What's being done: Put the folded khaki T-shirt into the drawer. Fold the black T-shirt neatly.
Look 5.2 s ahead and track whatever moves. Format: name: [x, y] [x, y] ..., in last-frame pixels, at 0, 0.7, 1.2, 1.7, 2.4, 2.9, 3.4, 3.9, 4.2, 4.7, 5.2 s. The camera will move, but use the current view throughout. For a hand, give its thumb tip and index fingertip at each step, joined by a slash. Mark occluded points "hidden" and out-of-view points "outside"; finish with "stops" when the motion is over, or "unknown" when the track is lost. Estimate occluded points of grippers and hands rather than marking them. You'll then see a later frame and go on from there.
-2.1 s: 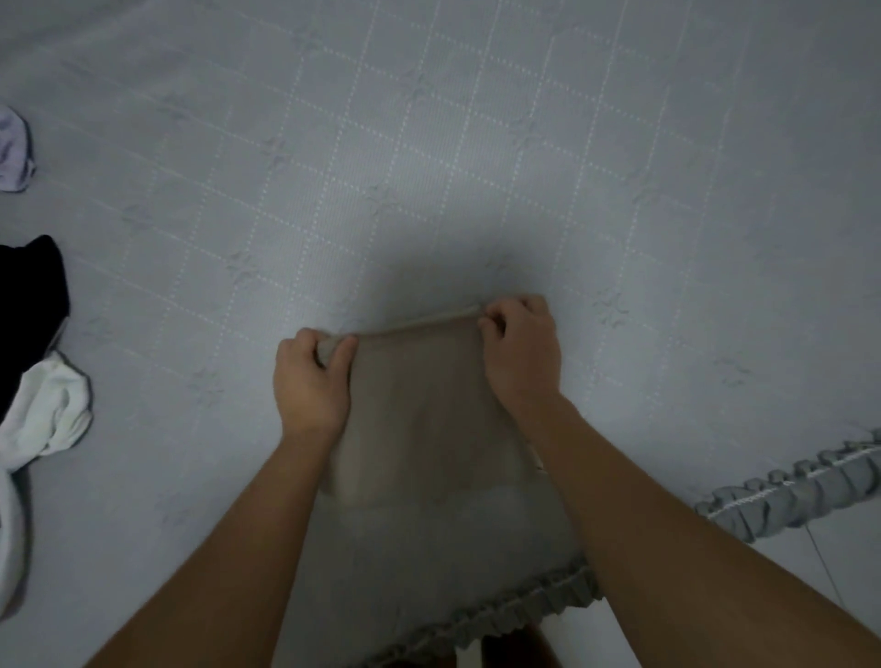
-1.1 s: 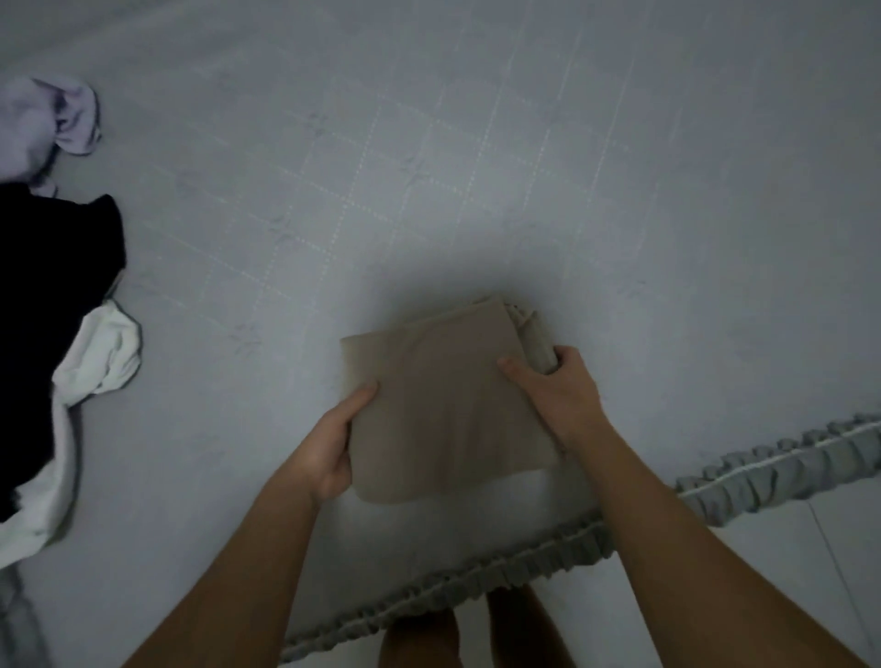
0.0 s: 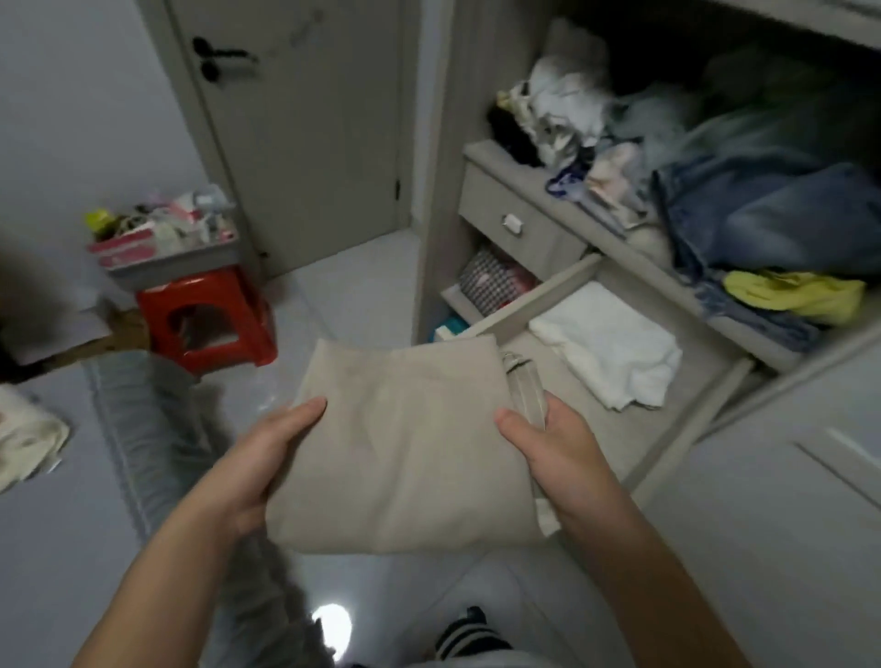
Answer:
khaki T-shirt: [409, 448] [580, 377] [602, 366] [604, 365] [601, 364] [609, 352] [609, 352] hidden hidden hidden hidden
left hand: [328, 405]/[352, 415] [587, 309]/[575, 306] [588, 339]/[595, 295] [579, 321]/[606, 291] [566, 356]/[614, 312] [639, 342]/[648, 313] outside unknown
right hand: [498, 416]/[491, 402] [668, 375]/[673, 360] [643, 370]/[678, 393] [640, 381]/[671, 387] [634, 379]/[657, 395] [679, 384]/[695, 379] outside unknown

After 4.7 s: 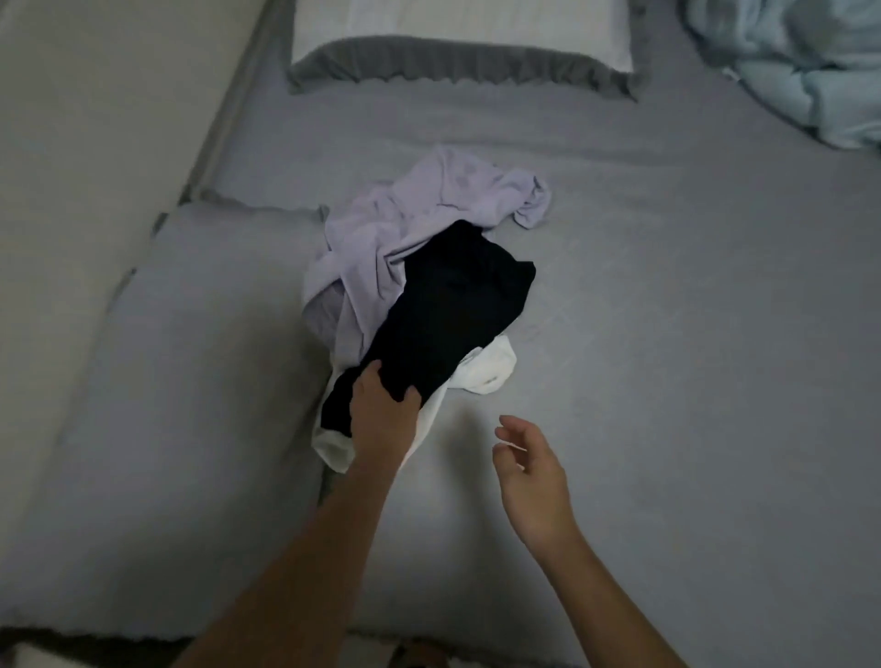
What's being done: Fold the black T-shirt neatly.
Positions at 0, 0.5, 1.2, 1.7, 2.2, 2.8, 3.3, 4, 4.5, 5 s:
black T-shirt: [438, 320] [441, 327] [750, 574] outside hidden hidden hidden hidden hidden outside
left hand: [412, 389]/[379, 367] [449, 440]/[458, 414] [722, 522]/[664, 341] outside unknown
right hand: [499, 443]/[497, 418] [463, 385]/[460, 387] outside/[816, 535] unknown

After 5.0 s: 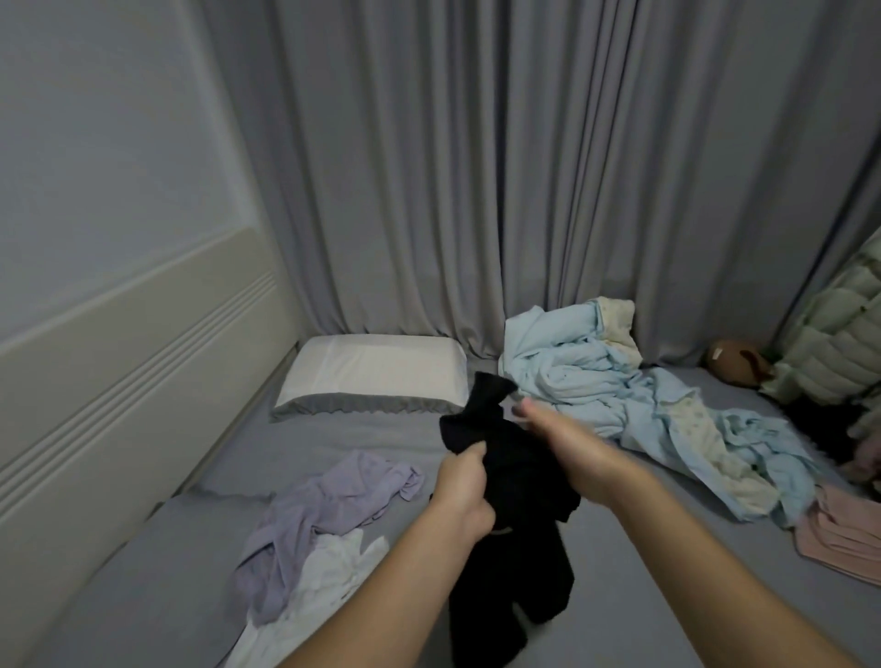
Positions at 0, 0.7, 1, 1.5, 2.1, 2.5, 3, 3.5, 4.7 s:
black T-shirt: [512, 510] [512, 516] [555, 544] [517, 525] [505, 527] [507, 558] [537, 618] [532, 570] [521, 636]
left hand: [494, 444]/[508, 443] [541, 422]/[524, 418] [512, 433]/[510, 412] [440, 383]/[434, 381] [440, 406]/[434, 413] [424, 428]/[412, 447] [416, 501]/[395, 524] [461, 455]/[457, 461] outside
right hand: [515, 403]/[495, 423] [527, 412]/[521, 398] [531, 413]/[504, 398] [625, 467]/[607, 461] [641, 421]/[622, 419] [626, 497]/[627, 484] [671, 596]/[668, 596] [599, 494]/[593, 493] outside

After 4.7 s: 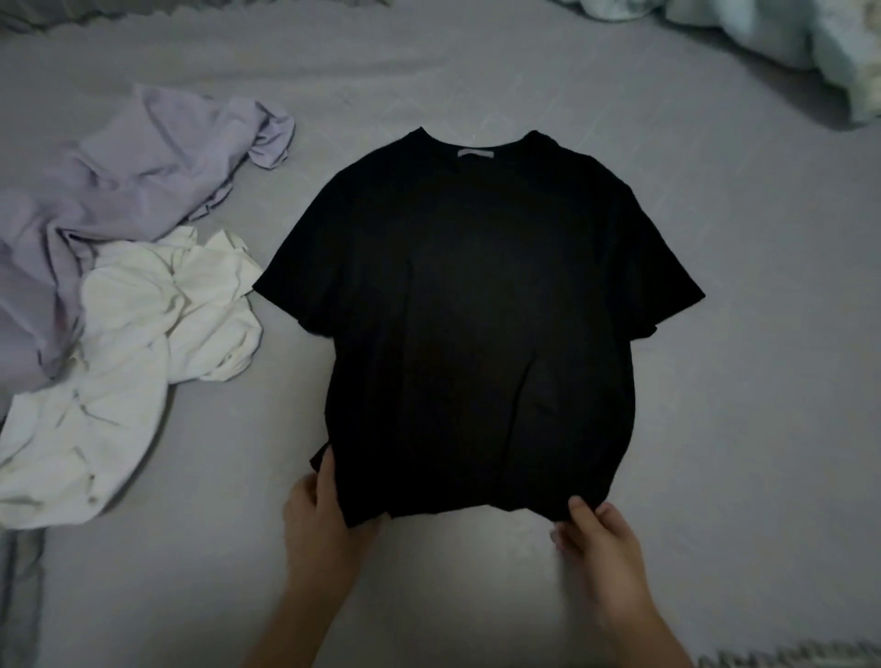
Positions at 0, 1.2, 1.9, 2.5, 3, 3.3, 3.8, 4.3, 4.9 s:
black T-shirt: [479, 337] [482, 408] [490, 398] [474, 348] [472, 342] [475, 345] [480, 338] [484, 335] [493, 362]
left hand: [379, 521]/[338, 453] [300, 593]/[280, 554] [364, 321]/[363, 296] [344, 161]/[336, 160] [460, 272]/[449, 236] [438, 280]/[410, 248] [550, 355]/[522, 303] [632, 421]/[595, 346] [647, 579]/[657, 524]
right hand: [567, 501]/[575, 521] [689, 546]/[698, 542] [616, 313]/[635, 295] [603, 175]/[608, 172] [513, 301]/[530, 258] [658, 250]/[697, 226] [729, 251]/[733, 260] [719, 267]/[720, 278] [682, 406]/[677, 423]

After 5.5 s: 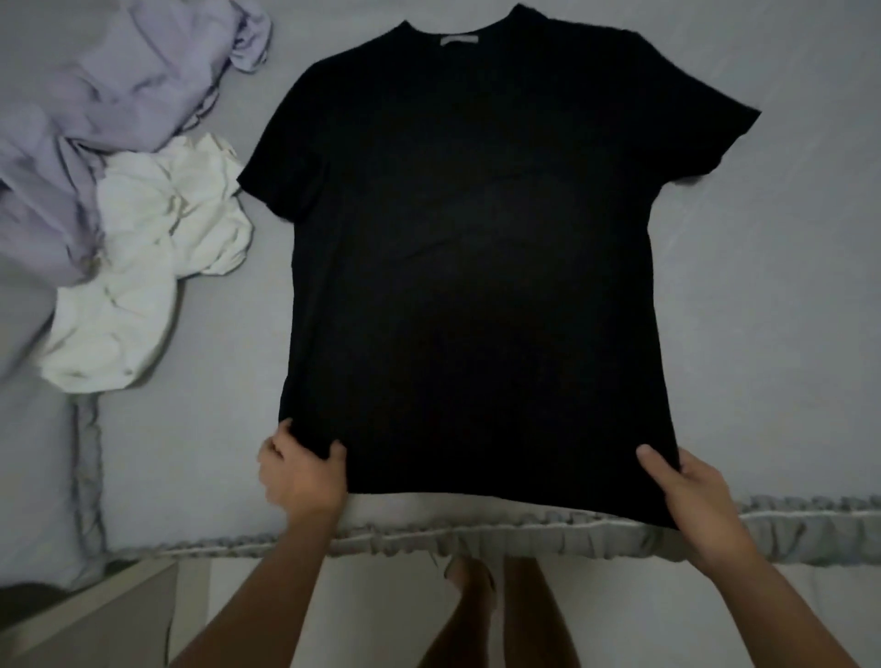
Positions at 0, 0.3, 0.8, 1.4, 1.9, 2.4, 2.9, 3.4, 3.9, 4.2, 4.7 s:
black T-shirt: [475, 262] [478, 272] [480, 283] [492, 277] [478, 262] [468, 242] [461, 272] stops
left hand: [339, 448]/[295, 431] [304, 474]/[310, 475] [334, 402]/[307, 369] [256, 194]/[269, 215] [209, 130]/[209, 113] [344, 141]/[331, 104] [472, 150]/[469, 109] [507, 157]/[488, 122] [488, 256]/[472, 216] [464, 373]/[455, 328] [433, 514]/[444, 466]
right hand: [636, 447]/[629, 445] [660, 478]/[660, 487] [548, 407]/[576, 350] [417, 302]/[419, 250] [347, 283]/[349, 231] [419, 179]/[439, 140] [512, 147]/[535, 103] [621, 162]/[655, 98] [647, 281]/[686, 236] [529, 376]/[542, 324] [472, 462]/[474, 405]

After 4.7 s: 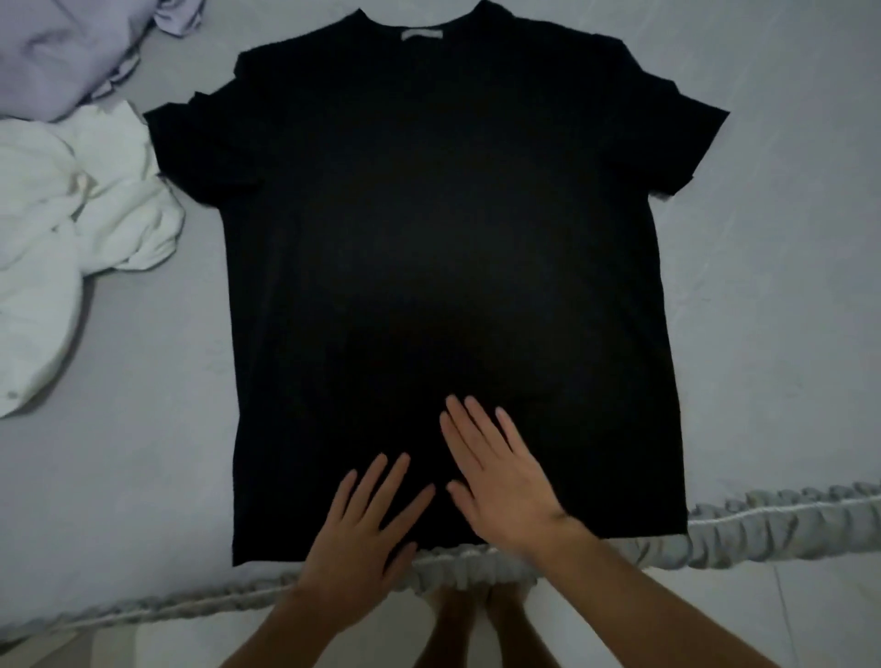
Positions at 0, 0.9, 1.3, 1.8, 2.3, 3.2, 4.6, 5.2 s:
black T-shirt: [447, 275] [443, 279] [444, 283] [444, 283] [444, 283] [450, 292] [398, 258] [378, 194]
left hand: [412, 543]/[423, 485] [237, 540]/[240, 560] [346, 463]/[332, 407] [317, 499]/[315, 457] [452, 506]/[455, 448] [492, 555]/[501, 528] [219, 190]/[214, 156] [148, 111]/[139, 122]
right hand: [456, 479]/[455, 414] [664, 470]/[669, 472] [554, 435]/[582, 370] [522, 410]/[530, 350] [532, 461]/[527, 438] [594, 545]/[583, 530] [304, 227]/[302, 176] [247, 158]/[265, 118]

